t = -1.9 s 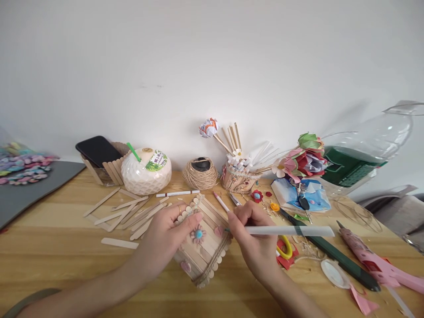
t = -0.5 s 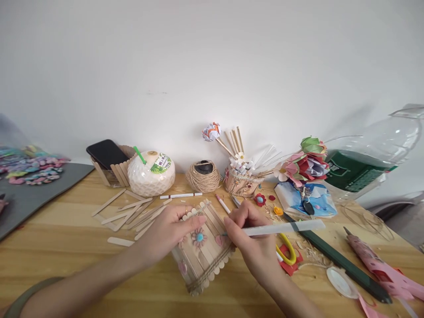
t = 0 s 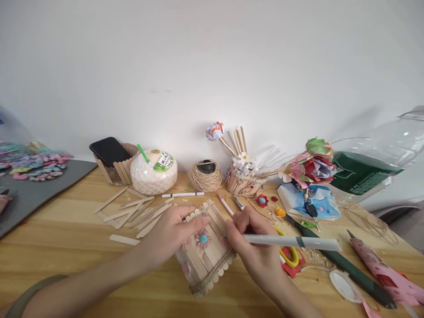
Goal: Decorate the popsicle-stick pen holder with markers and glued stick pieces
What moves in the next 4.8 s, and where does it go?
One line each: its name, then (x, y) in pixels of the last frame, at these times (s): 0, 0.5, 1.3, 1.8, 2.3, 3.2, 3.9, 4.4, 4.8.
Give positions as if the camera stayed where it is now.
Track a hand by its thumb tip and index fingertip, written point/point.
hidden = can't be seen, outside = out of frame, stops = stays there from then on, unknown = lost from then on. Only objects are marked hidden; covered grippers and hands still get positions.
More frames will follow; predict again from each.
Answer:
white marker with green band: (284, 241) (284, 241) (285, 242) (285, 242) (285, 243) (283, 244) (284, 246) (284, 244) (285, 229)
right hand: (226, 222)/(242, 240) (226, 222)/(243, 240) (226, 223)/(243, 242) (226, 222)/(242, 241) (225, 222)/(243, 243) (223, 223)/(240, 243) (222, 225)/(240, 244) (223, 225)/(241, 245) (229, 215)/(245, 227)

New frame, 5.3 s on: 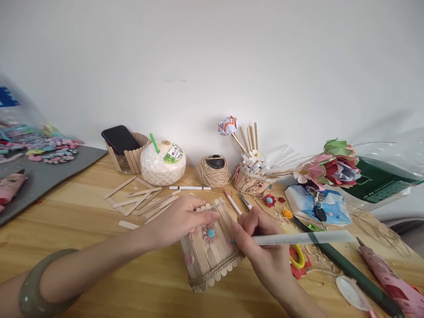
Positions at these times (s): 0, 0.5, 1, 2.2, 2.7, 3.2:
popsicle-stick pen holder with flower and hearts: (211, 245) (210, 245) (210, 245) (210, 244) (212, 241) (210, 220)
white marker with green band: (293, 238) (291, 242) (291, 240) (292, 238) (308, 226) (300, 217)
left hand: (221, 213)/(213, 228) (223, 212)/(209, 227) (221, 212)/(209, 227) (221, 213)/(211, 226) (222, 216)/(214, 229) (216, 206)/(206, 221)
right hand: (232, 222)/(251, 244) (229, 224)/(248, 245) (230, 224)/(250, 246) (232, 228)/(253, 247) (253, 210)/(268, 232) (258, 196)/(265, 215)

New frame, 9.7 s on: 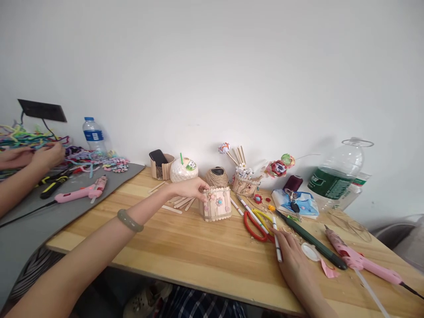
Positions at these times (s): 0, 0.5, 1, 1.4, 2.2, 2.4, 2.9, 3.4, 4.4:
popsicle-stick pen holder with flower and hearts: (216, 203) (217, 202) (218, 203) (217, 205) (221, 201) (220, 198) (219, 194) (216, 193) (216, 191)
white marker with green band: (277, 239) (276, 239) (276, 241) (276, 239) (271, 217) (263, 208) (256, 192) (257, 173) hidden
left hand: (208, 202)/(209, 200) (213, 203)/(214, 201) (210, 202)/(209, 201) (207, 203)/(206, 202) (213, 198)/(213, 198) (212, 195)/(212, 194) (210, 191)/(211, 191) (204, 190)/(205, 190) (204, 189)/(205, 190)
right hand: (285, 247)/(272, 230) (285, 248)/(270, 232) (284, 248)/(269, 231) (283, 246)/(269, 232) (261, 212)/(257, 210) (257, 206)/(253, 207) (252, 196)/(256, 204) (252, 175)/(250, 171) (250, 172)/(251, 173)

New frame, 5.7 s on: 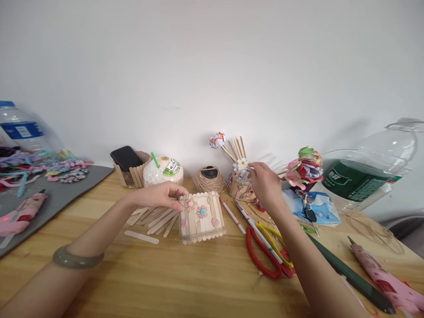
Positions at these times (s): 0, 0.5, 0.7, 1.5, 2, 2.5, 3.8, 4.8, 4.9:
popsicle-stick pen holder with flower and hearts: (202, 217) (205, 219) (207, 225) (212, 241) (212, 241) (212, 241) (211, 243) stops
white marker with pink band: (233, 217) (240, 227) (236, 199) (249, 189) (275, 212) (299, 210) (267, 243) stops
small white marker cap: hidden hidden hidden (214, 202) (220, 232) (179, 247) (202, 196) stops
left hand: (185, 210)/(187, 209) (191, 213)/(194, 212) (195, 215)/(197, 217) (214, 205)/(216, 205) (228, 233)/(210, 258) (180, 242)/(179, 262) (199, 198)/(203, 201) stops
right hand: (255, 168)/(250, 162) (224, 205)/(230, 205) (235, 197)/(239, 204) (218, 183)/(217, 199) (227, 204)/(235, 237) (286, 192)/(288, 224) (222, 227)/(242, 247) (219, 225)/(238, 245) (218, 225)/(238, 246)

